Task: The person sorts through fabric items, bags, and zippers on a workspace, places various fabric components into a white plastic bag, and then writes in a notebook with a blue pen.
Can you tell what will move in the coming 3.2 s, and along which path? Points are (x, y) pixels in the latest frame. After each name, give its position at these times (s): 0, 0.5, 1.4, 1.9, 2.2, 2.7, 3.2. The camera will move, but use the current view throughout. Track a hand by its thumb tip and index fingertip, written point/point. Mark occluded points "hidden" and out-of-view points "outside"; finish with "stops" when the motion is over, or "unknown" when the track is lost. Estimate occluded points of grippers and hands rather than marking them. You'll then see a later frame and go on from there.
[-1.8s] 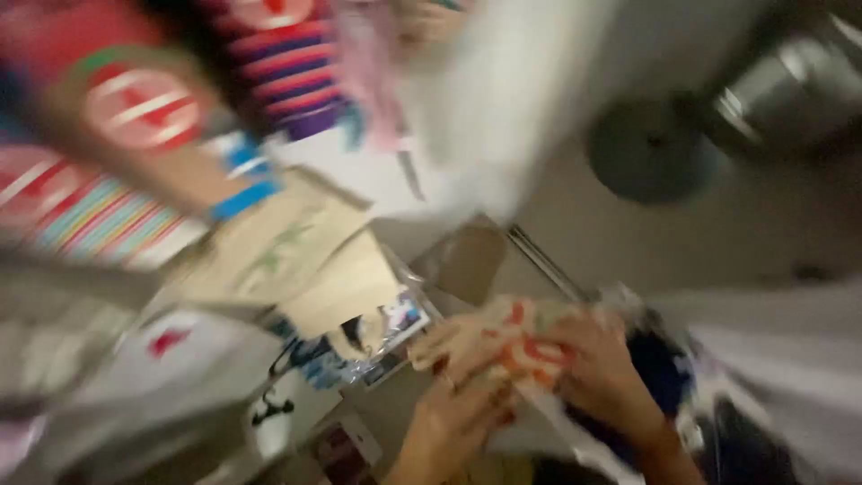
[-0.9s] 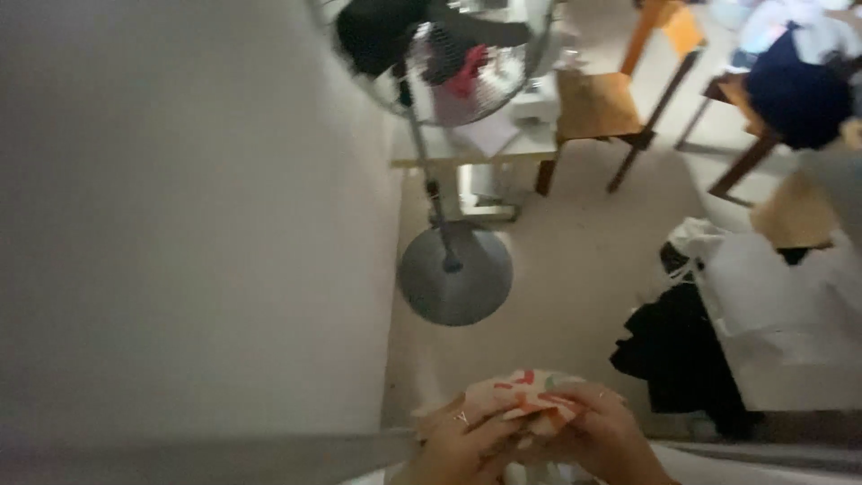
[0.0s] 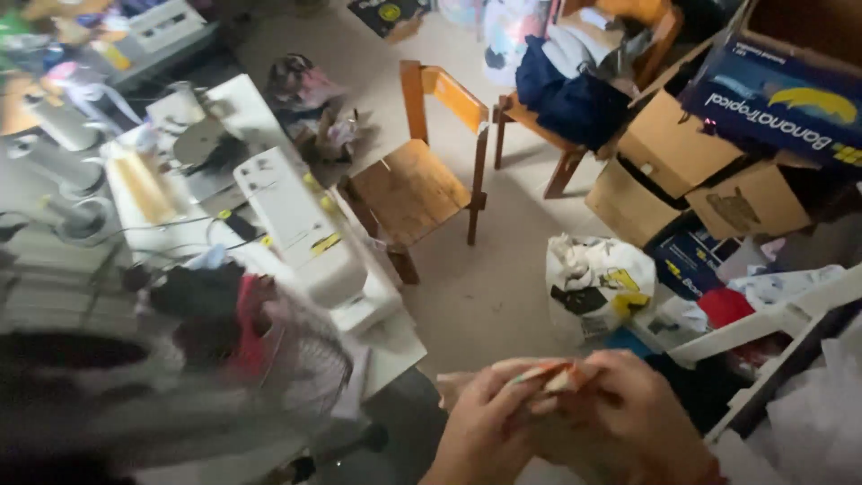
patterned beige tote bags: (552, 397) (601, 116) outside outside outside outside outside
left hand: (551, 407)/(550, 370) (554, 144)/(566, 125) outside outside outside outside outside
right hand: (572, 399)/(572, 391) (634, 113)/(637, 110) outside outside outside outside outside

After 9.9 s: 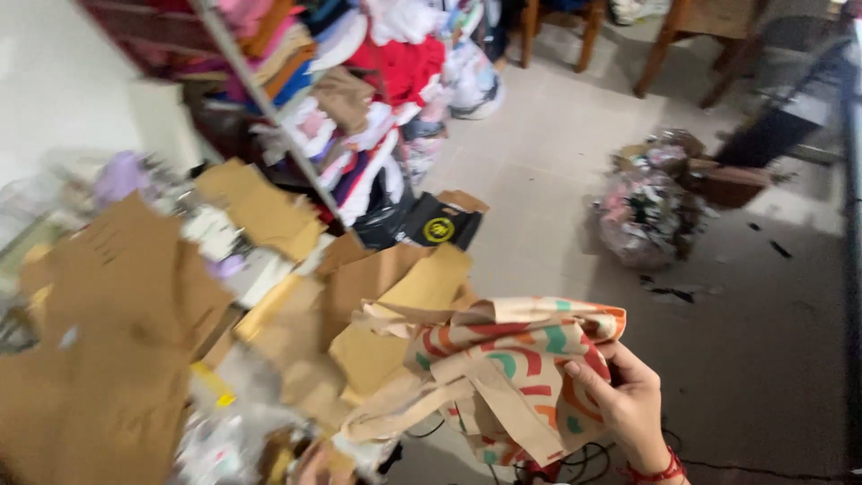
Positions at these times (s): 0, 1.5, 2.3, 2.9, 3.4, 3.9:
patterned beige tote bags: (512, 377) outside outside hidden hidden hidden
left hand: (378, 456)/(349, 422) (760, 130)/(746, 133) (803, 76)/(802, 77) (659, 2)/(660, 2) outside outside
right hand: (571, 365)/(577, 367) outside outside (737, 26)/(733, 25) outside outside

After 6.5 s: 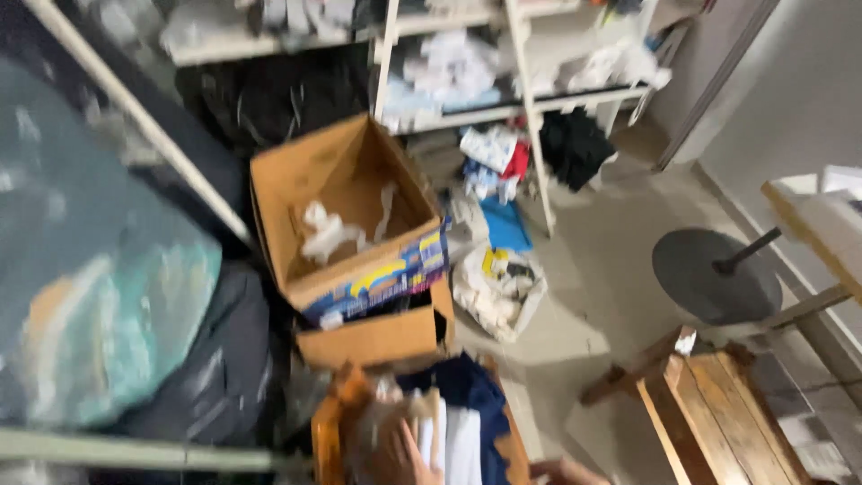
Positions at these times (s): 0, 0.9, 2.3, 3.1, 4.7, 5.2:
folded tan fabric bundle: (393, 431) (394, 437) (833, 458) (743, 432) stops
folded light grey fabric stack: (461, 445) (461, 445) (461, 445) (461, 445) (422, 449) outside
left hand: (429, 469)/(398, 422) (390, 457)/(387, 449) outside outside/(786, 475) (404, 463)/(369, 442) outside
right hand: (549, 483)/(529, 475) outside/(484, 482) outside (792, 465)/(779, 453) (458, 420)/(442, 424) outside

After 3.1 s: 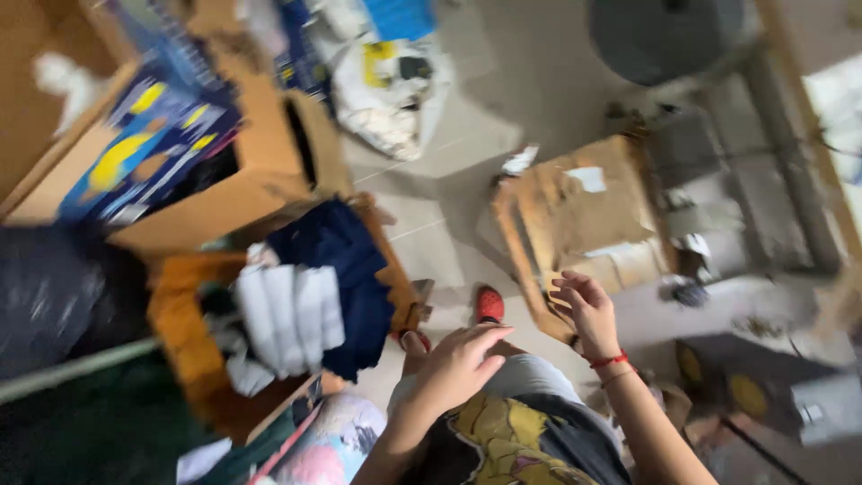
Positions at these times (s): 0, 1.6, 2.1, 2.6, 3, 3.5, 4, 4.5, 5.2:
folded light grey fabric stack: (290, 317) (225, 327) (445, 460) outside outside outside outside outside outside
left hand: (496, 357)/(508, 328) (179, 360)/(162, 340) outside/(371, 484) outside outside outside outside unknown
right hand: (565, 291)/(562, 277) (235, 308)/(241, 305) outside outside outside outside outside outside outside

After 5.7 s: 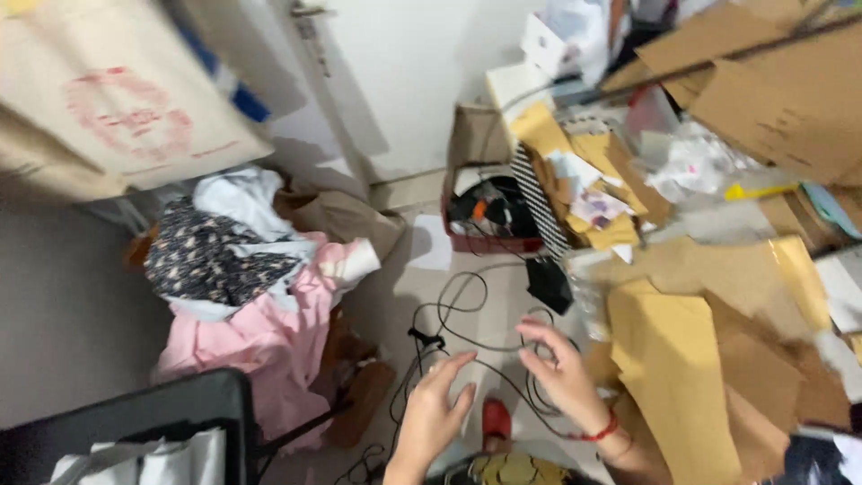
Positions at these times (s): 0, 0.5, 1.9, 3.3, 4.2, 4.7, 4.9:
white plastic bag of zippers and straps: (579, 34) (579, 34) (577, 12) outside (336, 251) outside outside
left hand: (471, 383)/(476, 353) (583, 203)/(601, 197) outside outside (248, 296)/(219, 241) outside outside
right hand: (521, 353)/(516, 331) (620, 257)/(617, 246) (576, 18)/outside (622, 4)/outside (401, 197)/(394, 195) outside outside

